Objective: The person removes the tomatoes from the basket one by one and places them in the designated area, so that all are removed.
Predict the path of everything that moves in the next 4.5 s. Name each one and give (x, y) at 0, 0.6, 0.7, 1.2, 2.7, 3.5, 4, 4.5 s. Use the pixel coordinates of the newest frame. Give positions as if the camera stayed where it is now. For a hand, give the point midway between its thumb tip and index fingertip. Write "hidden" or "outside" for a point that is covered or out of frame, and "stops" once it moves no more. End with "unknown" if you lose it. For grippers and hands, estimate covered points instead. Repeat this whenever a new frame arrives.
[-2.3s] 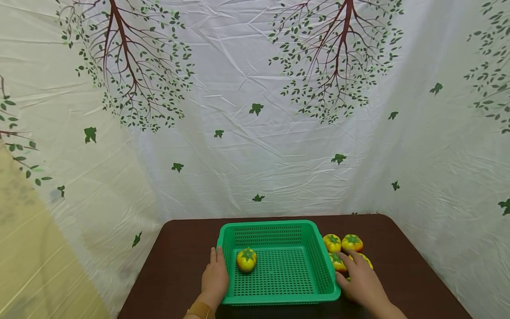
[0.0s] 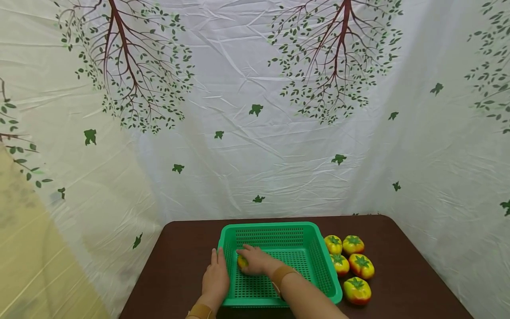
yellow-red tomato with green top: (245, 261) (246, 263) (246, 263) (247, 264) (269, 249) (303, 243) (333, 241) (356, 249)
right hand: (249, 257) (252, 259) (252, 260) (253, 262) (275, 248) (307, 242) (337, 240) (361, 249)

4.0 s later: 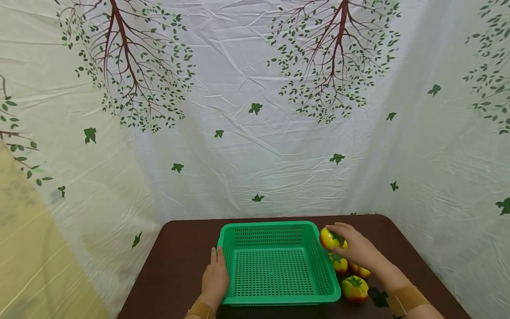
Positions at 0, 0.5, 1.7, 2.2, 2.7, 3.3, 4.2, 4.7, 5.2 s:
yellow-red tomato with green top: (331, 237) (353, 245) (374, 269) (376, 276) (376, 281) (376, 281) (376, 281) (376, 281) (372, 277)
right hand: (335, 237) (358, 245) (375, 265) (376, 273) (375, 278) (375, 277) (374, 276) (372, 272) (367, 269)

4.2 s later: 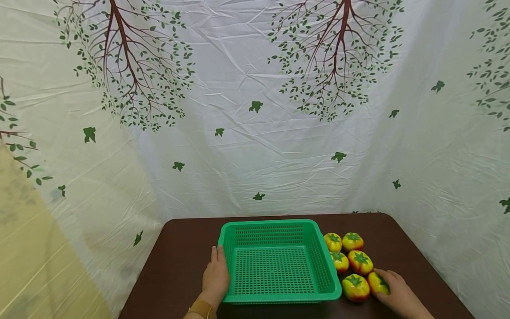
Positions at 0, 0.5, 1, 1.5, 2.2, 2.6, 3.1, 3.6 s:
right hand: (377, 278) (374, 274) (370, 272) (359, 283) stops

